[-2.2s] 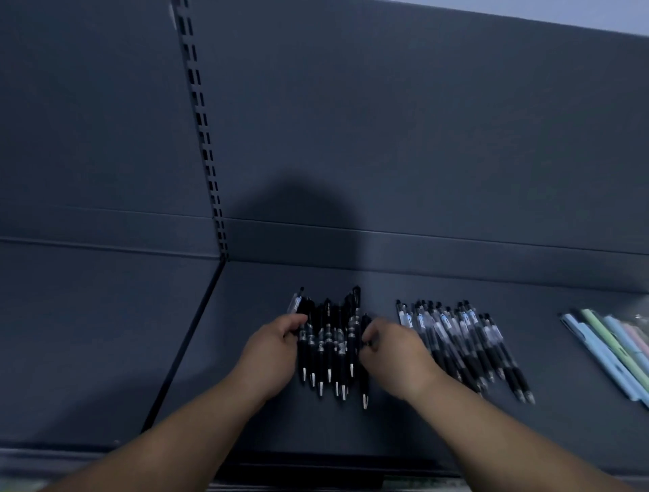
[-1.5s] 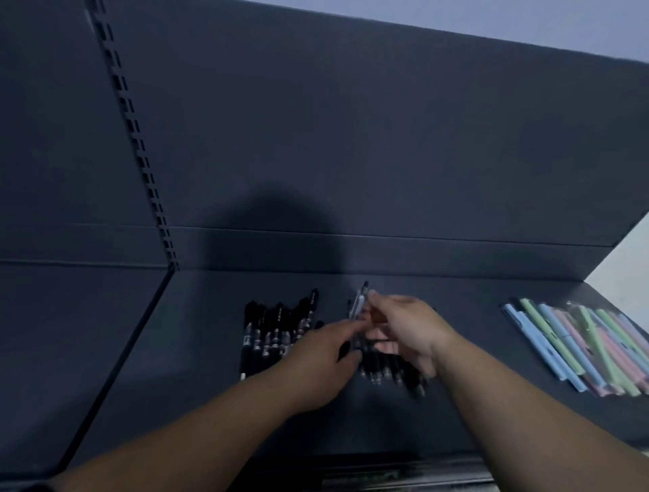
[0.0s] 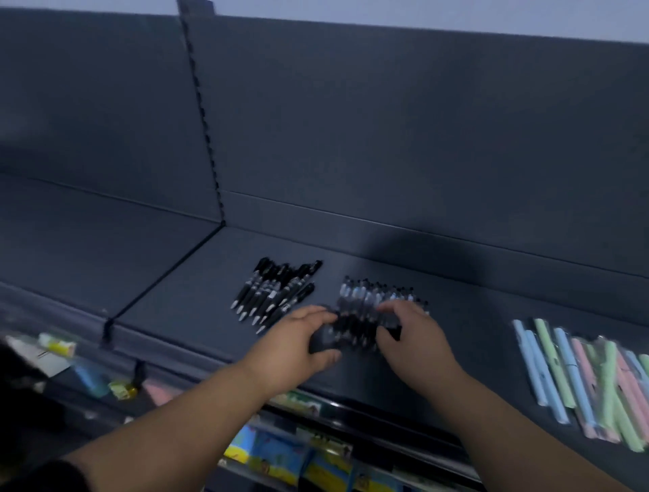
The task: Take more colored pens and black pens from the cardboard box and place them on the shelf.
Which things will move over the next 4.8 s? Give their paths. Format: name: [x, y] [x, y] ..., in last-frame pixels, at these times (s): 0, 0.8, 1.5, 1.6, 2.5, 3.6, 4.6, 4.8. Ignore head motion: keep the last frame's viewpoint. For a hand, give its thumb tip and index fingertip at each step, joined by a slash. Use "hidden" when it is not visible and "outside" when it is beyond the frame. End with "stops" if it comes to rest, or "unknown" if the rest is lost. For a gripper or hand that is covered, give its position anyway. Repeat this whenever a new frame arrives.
left hand: [341, 349]/[337, 307] outside outside outside outside outside outside outside
right hand: [376, 327]/[372, 307] outside outside outside outside outside outside outside

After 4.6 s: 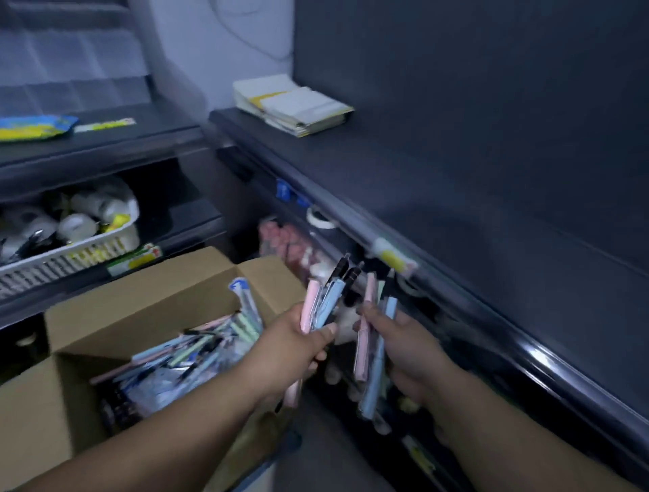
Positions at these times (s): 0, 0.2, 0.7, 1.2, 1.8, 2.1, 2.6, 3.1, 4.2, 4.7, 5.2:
bunch of pink, blue and black pens: [318, 309] [506, 403] hidden hidden hidden hidden hidden hidden hidden hidden hidden
bunch of pastel and black pens: [373, 340] [570, 472] hidden hidden hidden hidden hidden hidden hidden hidden hidden
left hand: [333, 324]/[331, 317] [534, 435]/[521, 431] unknown
right hand: [362, 303]/[354, 316] [557, 410]/[541, 425] unknown

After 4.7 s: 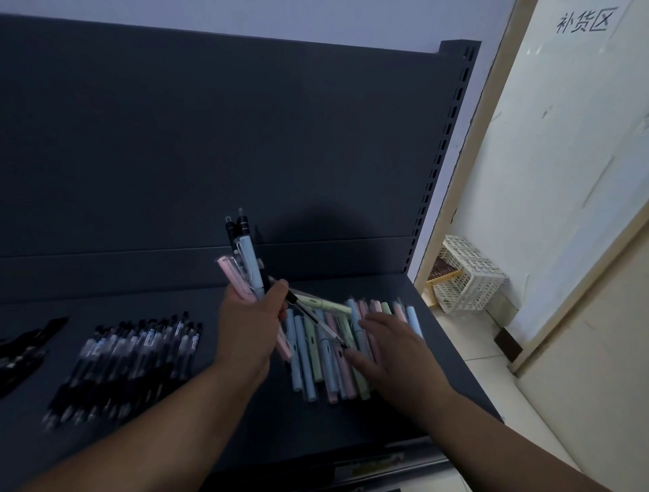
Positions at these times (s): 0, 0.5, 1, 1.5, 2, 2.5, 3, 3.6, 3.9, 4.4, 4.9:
bunch of pink, blue and black pens: [246, 278] [253, 277] [292, 283] [306, 294] [341, 299] [351, 311] [328, 275] [311, 277] [304, 315] [310, 338] hidden
pastel green pen: [321, 303] [341, 307] [373, 289] [357, 342] [351, 338] stops
bunch of black pens: hidden hidden hidden hidden hidden [418, 260] [378, 278] [365, 300] [395, 297] [362, 317] [364, 310]
left hand: [281, 278]/[268, 284] [291, 280]/[285, 281] [327, 290]/[319, 290] [333, 310]/[323, 308] [368, 322]/[364, 315] [371, 332]/[362, 324] [348, 287]/[352, 284] [333, 271]/[345, 267] [318, 326]/[321, 336] [326, 331]/[305, 350] [344, 349]/[319, 307]
right hand: [344, 349]/[355, 316] [354, 315]/[347, 310] [400, 274]/[398, 262] [348, 298]/[357, 271] [358, 260]/[338, 283] [417, 249]/[406, 252] [353, 270]/[350, 281] [335, 311]/[343, 319] [366, 306]/[380, 318] [357, 343]/[366, 352] [361, 328]/[372, 336]

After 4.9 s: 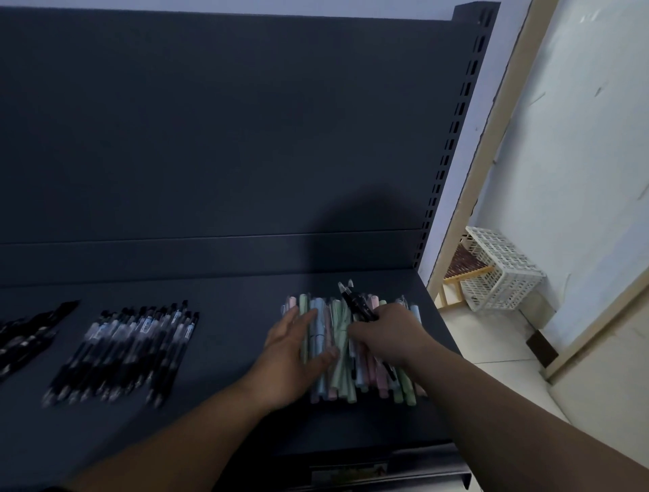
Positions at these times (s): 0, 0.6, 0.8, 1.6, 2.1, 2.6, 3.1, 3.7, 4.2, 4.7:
bunch of black pens: [359, 307] [388, 310] [400, 309] [138, 344] [73, 332] [111, 329] [129, 327] outside outside outside
clear gel pen with black grip: hidden hidden hidden [130, 336] [16, 320] [90, 353] hidden hidden hidden hidden
left hand: [334, 347]/[313, 302] [337, 331]/[324, 294] [332, 333]/[323, 298] [133, 319]/[153, 317] [28, 325]/[25, 312] [84, 351]/[114, 339] [95, 346]/[112, 328] outside outside outside
right hand: [354, 326]/[366, 336] [364, 320]/[368, 334] [367, 313]/[373, 325] [137, 326]/[147, 333] [96, 316]/[108, 321] [150, 337]/[135, 337] [147, 302]/[141, 316] outside/[13, 331] [4, 355]/[54, 332] [20, 333]/[60, 291]

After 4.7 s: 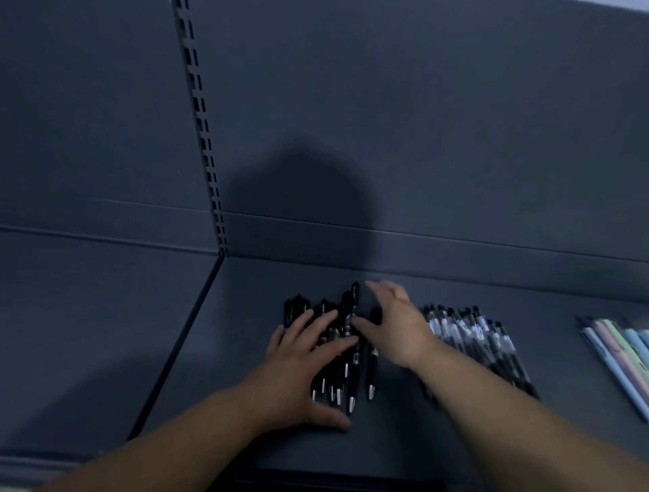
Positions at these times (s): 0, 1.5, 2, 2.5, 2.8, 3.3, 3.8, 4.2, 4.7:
left hand: [350, 425]/[358, 332] [321, 341]/[291, 298] [256, 434]/[228, 384] unknown
right hand: [352, 318]/[366, 279] [317, 368]/[327, 307] [334, 394]/[330, 346] outside outside unknown

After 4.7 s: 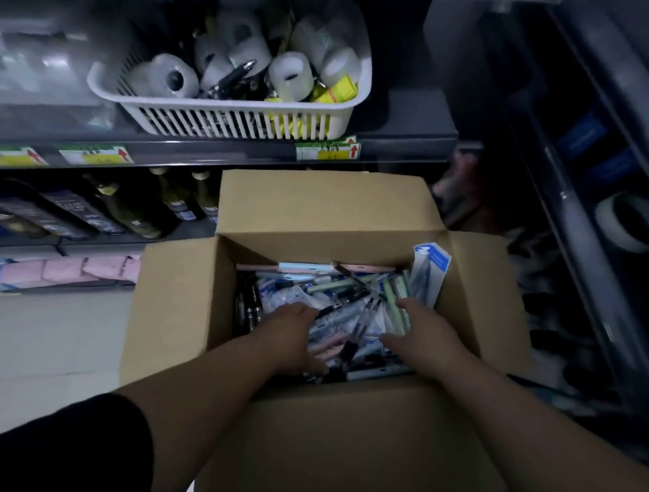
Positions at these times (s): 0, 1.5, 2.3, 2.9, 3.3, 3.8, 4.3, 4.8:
bunch of blue, pink and black pens: hidden [314, 289] [300, 289] [300, 278] [378, 275] hidden hidden hidden
bunch of black pens with one pink pen: hidden [368, 315] [347, 330] [409, 295] [539, 354] hidden hidden hidden
left hand: [326, 367]/[318, 304] [309, 322]/[298, 297] [288, 316]/[281, 307] [305, 307]/[307, 302] [385, 315]/[388, 308] unknown
right hand: [378, 333]/[394, 295] [360, 335]/[371, 274] [355, 336]/[352, 323] [398, 313]/[399, 302] [508, 333]/[511, 350] unknown

